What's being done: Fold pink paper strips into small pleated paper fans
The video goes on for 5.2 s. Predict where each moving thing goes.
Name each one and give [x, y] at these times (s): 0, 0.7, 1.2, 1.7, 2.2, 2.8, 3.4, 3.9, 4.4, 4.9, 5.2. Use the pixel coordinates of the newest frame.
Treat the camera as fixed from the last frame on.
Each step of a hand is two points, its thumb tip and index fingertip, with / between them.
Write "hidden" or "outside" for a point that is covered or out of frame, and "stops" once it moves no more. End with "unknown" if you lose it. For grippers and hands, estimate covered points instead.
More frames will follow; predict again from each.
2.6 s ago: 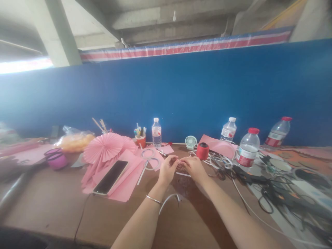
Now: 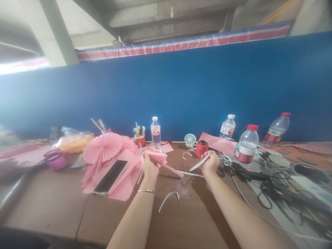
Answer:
small pink pleated paper fan with handle: [159, 159] [166, 160] [165, 161] [168, 165] [168, 167] [170, 168] [167, 165] [163, 158] [169, 157] [175, 170] [176, 172]
left hand: [148, 151]/[148, 152] [156, 151]/[156, 152] [155, 151]/[155, 151] [159, 153]/[160, 154] [162, 153]/[162, 155] [168, 153]/[167, 154] [160, 152]/[162, 155] [154, 153]/[154, 154] [160, 154]/[159, 154] [167, 157]/[166, 158] [165, 155]/[166, 158]

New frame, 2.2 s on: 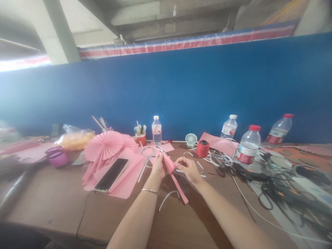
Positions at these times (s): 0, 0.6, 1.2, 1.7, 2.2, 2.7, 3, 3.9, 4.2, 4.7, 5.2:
small pink pleated paper fan with handle: [170, 165] [171, 166] [169, 164] [164, 156] [170, 156] [176, 169] [177, 171] [177, 174] stops
pink paper sheet: hidden hidden hidden hidden hidden hidden hidden [153, 153] [151, 152] [173, 158] [177, 160]
left hand: [163, 152]/[163, 154] [169, 151]/[169, 153] [161, 151]/[163, 153] [155, 152]/[155, 153] [161, 153]/[160, 153] [168, 156]/[167, 157] [166, 154]/[166, 157] [162, 162]/[163, 163] [160, 150]/[160, 149] [154, 149]/[156, 150] [163, 157]/[160, 155]
right hand: [176, 165]/[176, 165] [176, 171]/[175, 166] [173, 166]/[176, 160] [174, 171]/[175, 171] [185, 164]/[184, 165] [189, 164]/[185, 165] [192, 164]/[189, 164] [190, 163]/[187, 160] [188, 161]/[186, 158] [187, 157]/[189, 147] [192, 158]/[191, 153]

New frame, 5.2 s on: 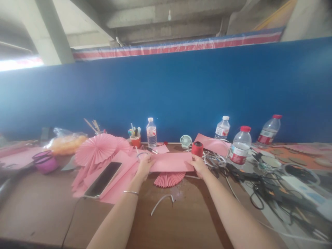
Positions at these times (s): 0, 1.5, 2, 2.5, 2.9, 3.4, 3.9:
pink paper sheet: [172, 163] [176, 154] [176, 153] [171, 158] [178, 158] [181, 151] [182, 150]
left hand: [157, 160]/[154, 158] [169, 128]/[174, 129] [174, 132]/[179, 128] [180, 140]/[177, 145] [185, 145]/[185, 135] [182, 141]/[182, 129] [183, 141]/[182, 128]
right hand: [186, 160]/[186, 155] [180, 127]/[180, 128] [178, 133]/[182, 137] [175, 137]/[176, 130] [184, 126]/[186, 131] [187, 124]/[188, 126] [187, 124]/[189, 125]

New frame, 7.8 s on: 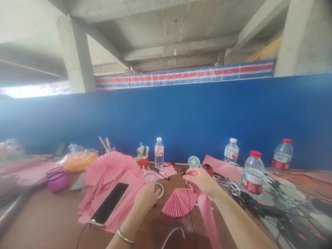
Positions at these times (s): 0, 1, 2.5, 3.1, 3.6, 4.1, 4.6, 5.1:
pink paper sheet: [206, 213] [207, 218] hidden hidden hidden [191, 199] [186, 217] [185, 221]
thin black cable with plug: [184, 174] [179, 183] hidden hidden hidden hidden hidden hidden
left hand: [157, 191]/[158, 190] [179, 183]/[178, 182] [153, 203]/[156, 201] unknown
right hand: [183, 176]/[185, 177] [180, 183]/[179, 182] unknown

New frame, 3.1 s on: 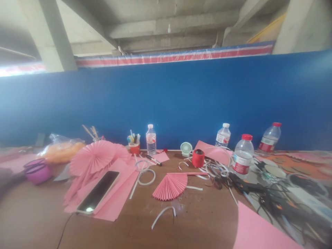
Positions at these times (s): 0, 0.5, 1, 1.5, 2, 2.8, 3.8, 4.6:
pink paper sheet: hidden hidden [181, 184] [176, 200] [175, 203] [176, 204] [177, 203] [187, 180]

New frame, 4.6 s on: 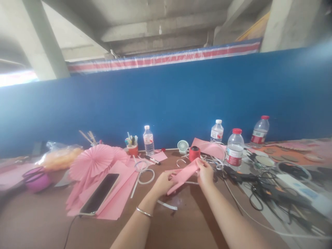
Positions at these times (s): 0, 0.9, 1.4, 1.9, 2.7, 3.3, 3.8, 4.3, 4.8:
pink paper sheet: [184, 176] [179, 168] [178, 186] [182, 204] [181, 204] [180, 197] [175, 173] [178, 171] [178, 166]
left hand: [176, 181]/[180, 174] [163, 170]/[164, 167] [157, 185]/[159, 185] [159, 207]/[163, 208] [167, 213]/[175, 207] [161, 194]/[161, 197] [158, 178]/[161, 173] [152, 177]/[159, 174] [160, 179]/[162, 169]

